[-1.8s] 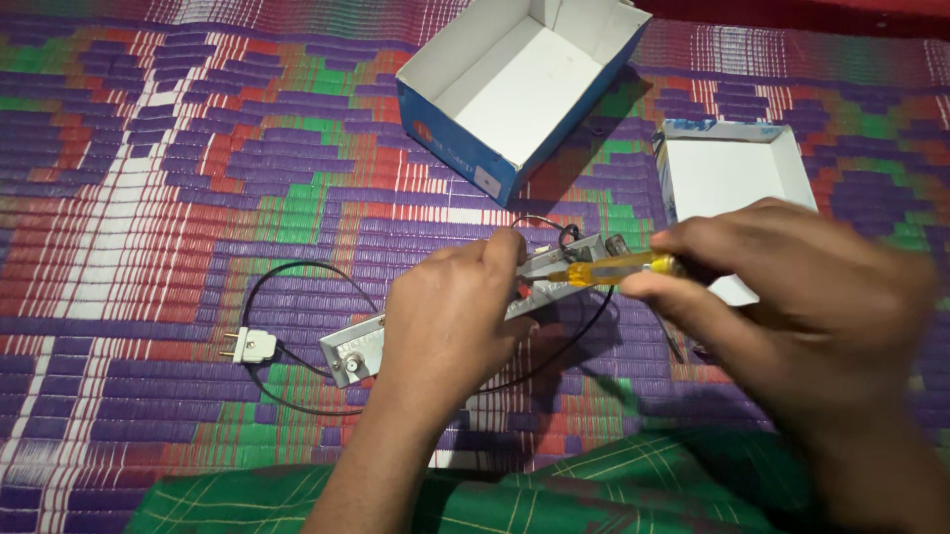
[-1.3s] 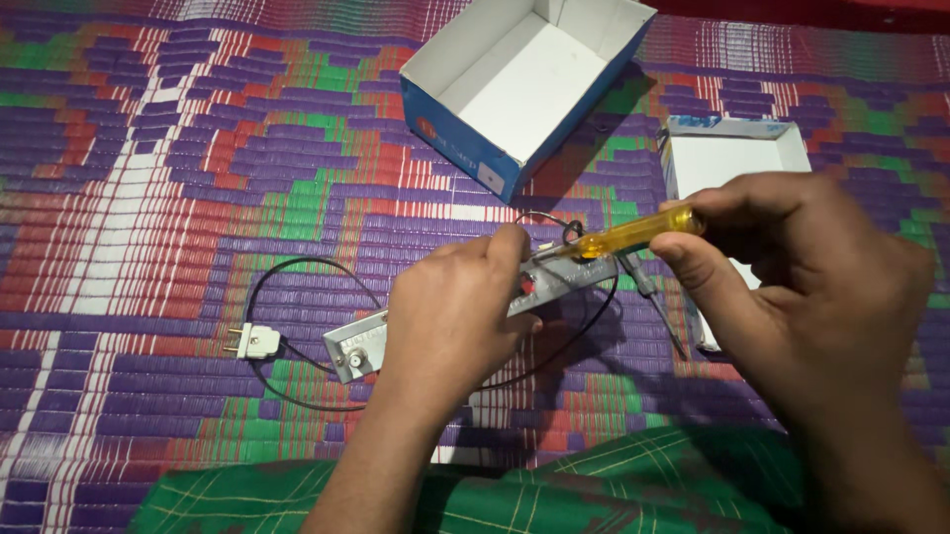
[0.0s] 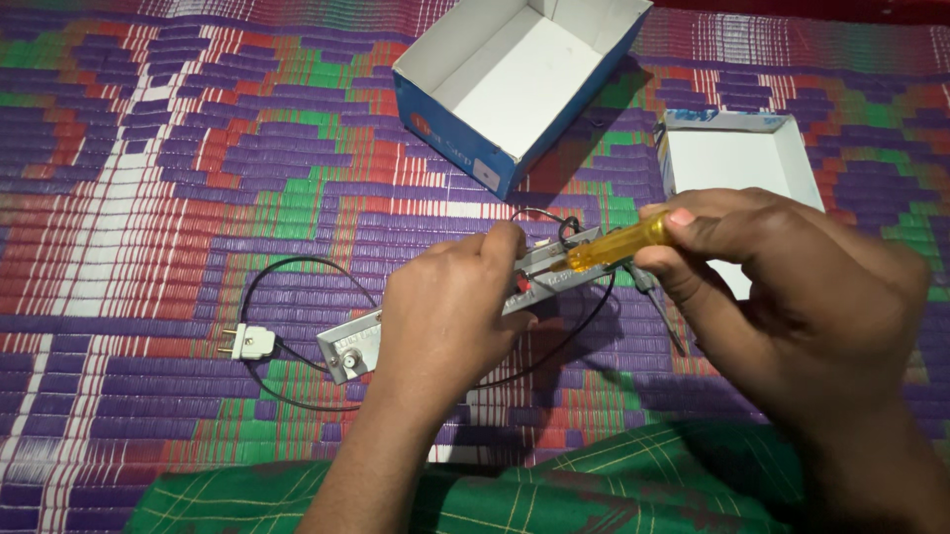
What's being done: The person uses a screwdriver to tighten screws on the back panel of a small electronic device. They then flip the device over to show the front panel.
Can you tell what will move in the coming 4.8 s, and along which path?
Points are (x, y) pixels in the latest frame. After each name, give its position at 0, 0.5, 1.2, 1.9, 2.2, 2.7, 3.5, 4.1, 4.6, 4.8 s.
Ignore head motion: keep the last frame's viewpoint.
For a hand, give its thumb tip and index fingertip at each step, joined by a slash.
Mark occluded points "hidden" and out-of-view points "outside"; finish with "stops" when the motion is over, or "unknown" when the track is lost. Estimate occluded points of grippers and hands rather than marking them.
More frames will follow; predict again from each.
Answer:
yellow-handled screwdriver: (603, 249) (590, 265) (605, 259) (601, 268) (603, 252) (615, 241) (597, 247) (585, 269) (607, 253) (609, 268)
right hand: (641, 250)/(678, 222) (641, 279)/(621, 246) (630, 241)/(668, 207) (610, 273)/(664, 237) (598, 261)/(615, 195) (627, 234)/(682, 182) (610, 265)/(615, 197) (575, 282)/(601, 233) (583, 260)/(636, 207) (606, 265)/(644, 190)

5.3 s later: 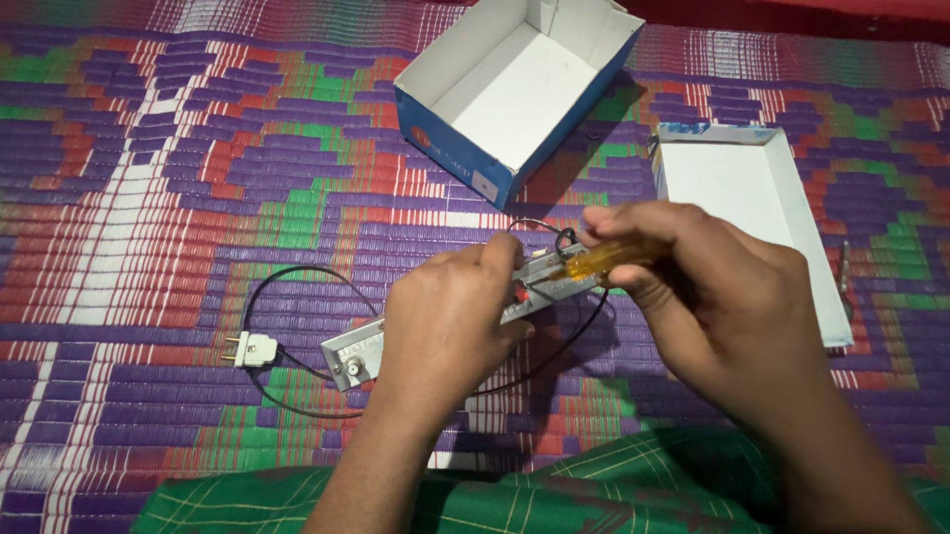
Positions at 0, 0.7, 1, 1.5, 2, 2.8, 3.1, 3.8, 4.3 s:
yellow-handled screwdriver: (598, 258) (602, 259) (605, 255) (591, 261) (590, 263) (579, 273) (585, 273) (589, 288) (599, 285)
right hand: (605, 265)/(609, 218) (591, 261)/(637, 220) (596, 251)/(649, 199) (602, 257)/(610, 201) (617, 257)/(625, 210) (582, 283)/(608, 218) (591, 273)/(617, 233) (585, 284)/(692, 339) (603, 279)/(646, 247)

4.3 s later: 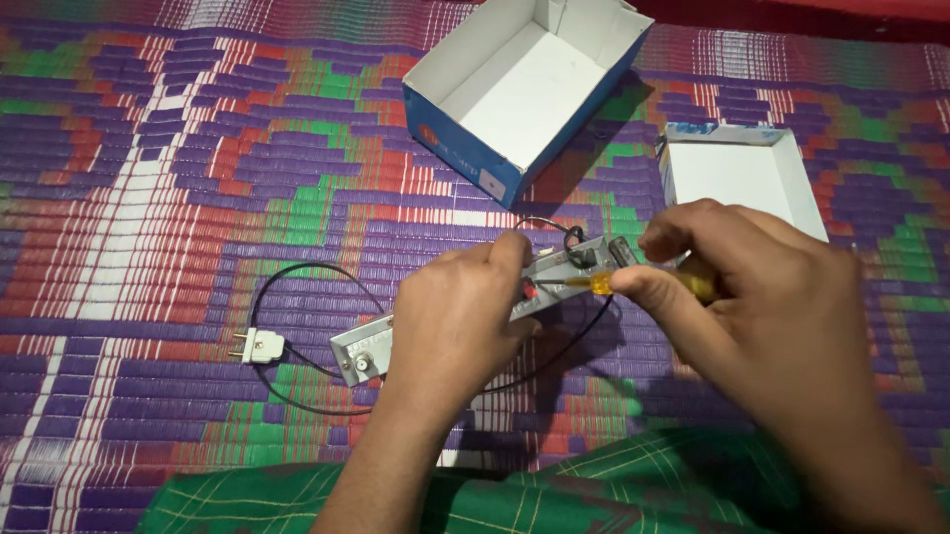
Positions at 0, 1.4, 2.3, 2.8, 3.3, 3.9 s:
yellow-handled screwdriver: (609, 282) (584, 274) (723, 208) (693, 235) (680, 243) (676, 244)
left hand: (531, 326)/(510, 275) (540, 328)/(507, 272) (531, 329)/(518, 284) (532, 335)/(525, 279) stops
right hand: (612, 276)/(656, 245) (590, 285)/(618, 221) (740, 190)/(800, 165) (710, 224)/(728, 209) (705, 231)/(710, 224) (709, 236)/(715, 229)

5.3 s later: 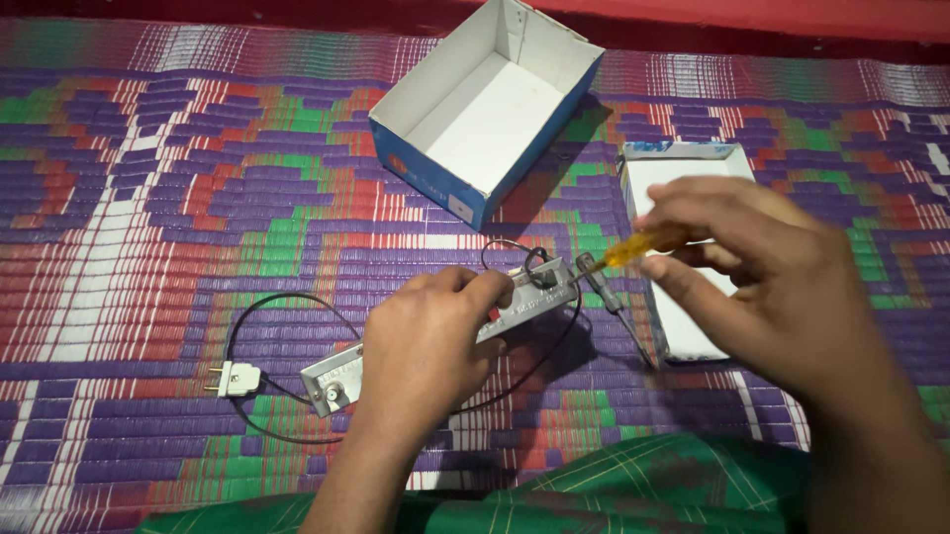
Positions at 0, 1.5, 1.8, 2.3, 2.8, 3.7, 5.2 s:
yellow-handled screwdriver: (635, 248) (631, 263) (646, 265) (640, 264) (643, 261) (643, 268) (629, 268)
right hand: (653, 263)/(648, 228) (643, 255)/(663, 252) (678, 217)/(718, 282) (680, 272)/(678, 241) (687, 222)/(681, 248) (649, 255)/(678, 226) (640, 256)/(706, 287)

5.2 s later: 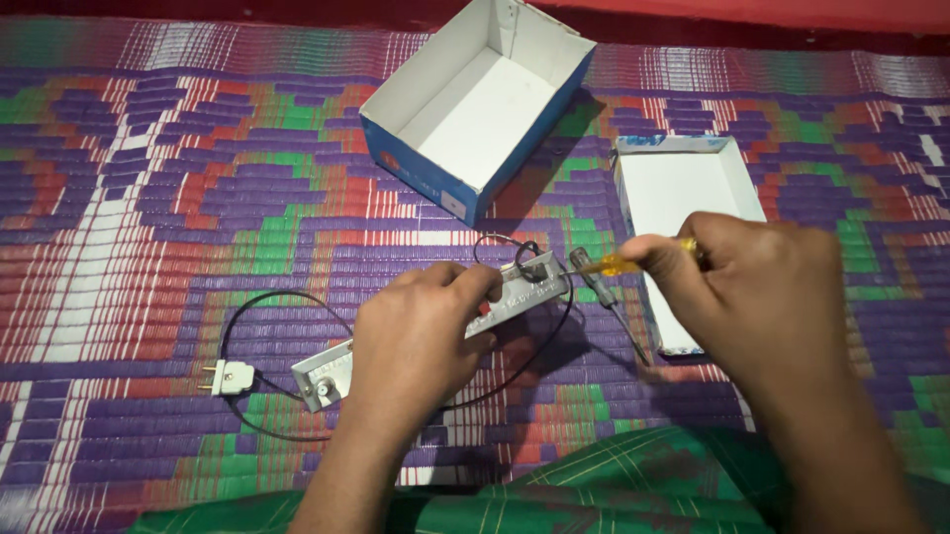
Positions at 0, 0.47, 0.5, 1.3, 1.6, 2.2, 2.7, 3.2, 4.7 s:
yellow-handled screwdriver: (622, 264) (629, 259) (626, 258) (637, 256) (635, 267) (635, 253) (588, 256) (576, 258) (579, 283)
left hand: (494, 342)/(485, 295) (491, 344)/(485, 295) (492, 345)/(484, 294) (486, 342)/(498, 268) (487, 335)/(501, 266) (486, 339)/(506, 260) (488, 351)/(486, 270) stops
right hand: (633, 251)/(699, 282) (640, 265)/(655, 243) (638, 264)/(659, 251) (665, 253)/(684, 227) (667, 224)/(698, 275) (671, 271)/(670, 230) (625, 250)/(642, 211) (606, 254)/(628, 214) (598, 253)/(643, 299)

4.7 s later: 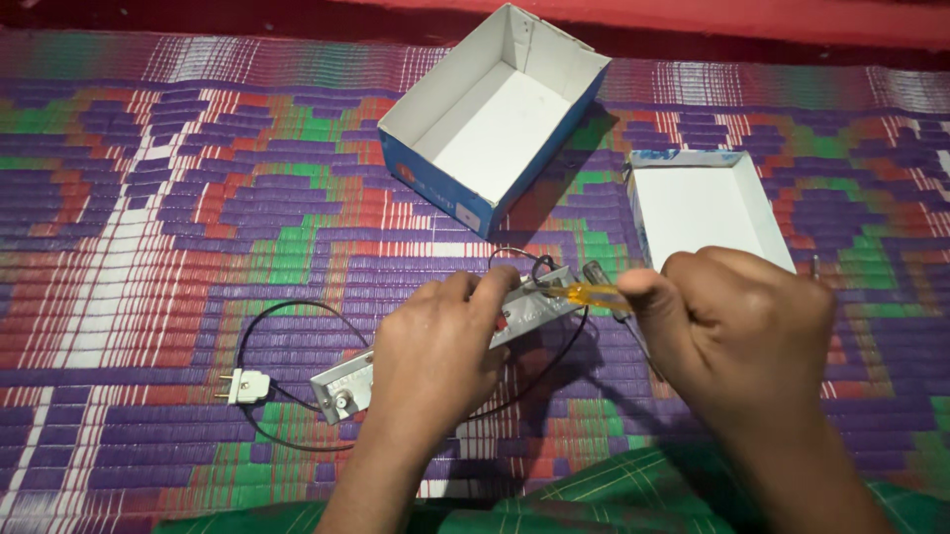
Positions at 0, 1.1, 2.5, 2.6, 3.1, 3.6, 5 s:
yellow-handled screwdriver: (598, 297) (582, 317) (610, 276) (608, 271) (601, 291) (611, 285) (650, 245)
left hand: (493, 350)/(503, 278) (497, 358)/(506, 275) (499, 354)/(506, 275) (499, 351)/(507, 275) (497, 354)/(507, 277) (495, 352)/(509, 275) (511, 359)/(529, 297)
right hand: (619, 267)/(661, 314) (616, 364)/(605, 320) (634, 295)/(644, 259) (634, 292)/(627, 251) (618, 266)/(647, 266) (622, 289)/(645, 243) (703, 243)/(706, 205)

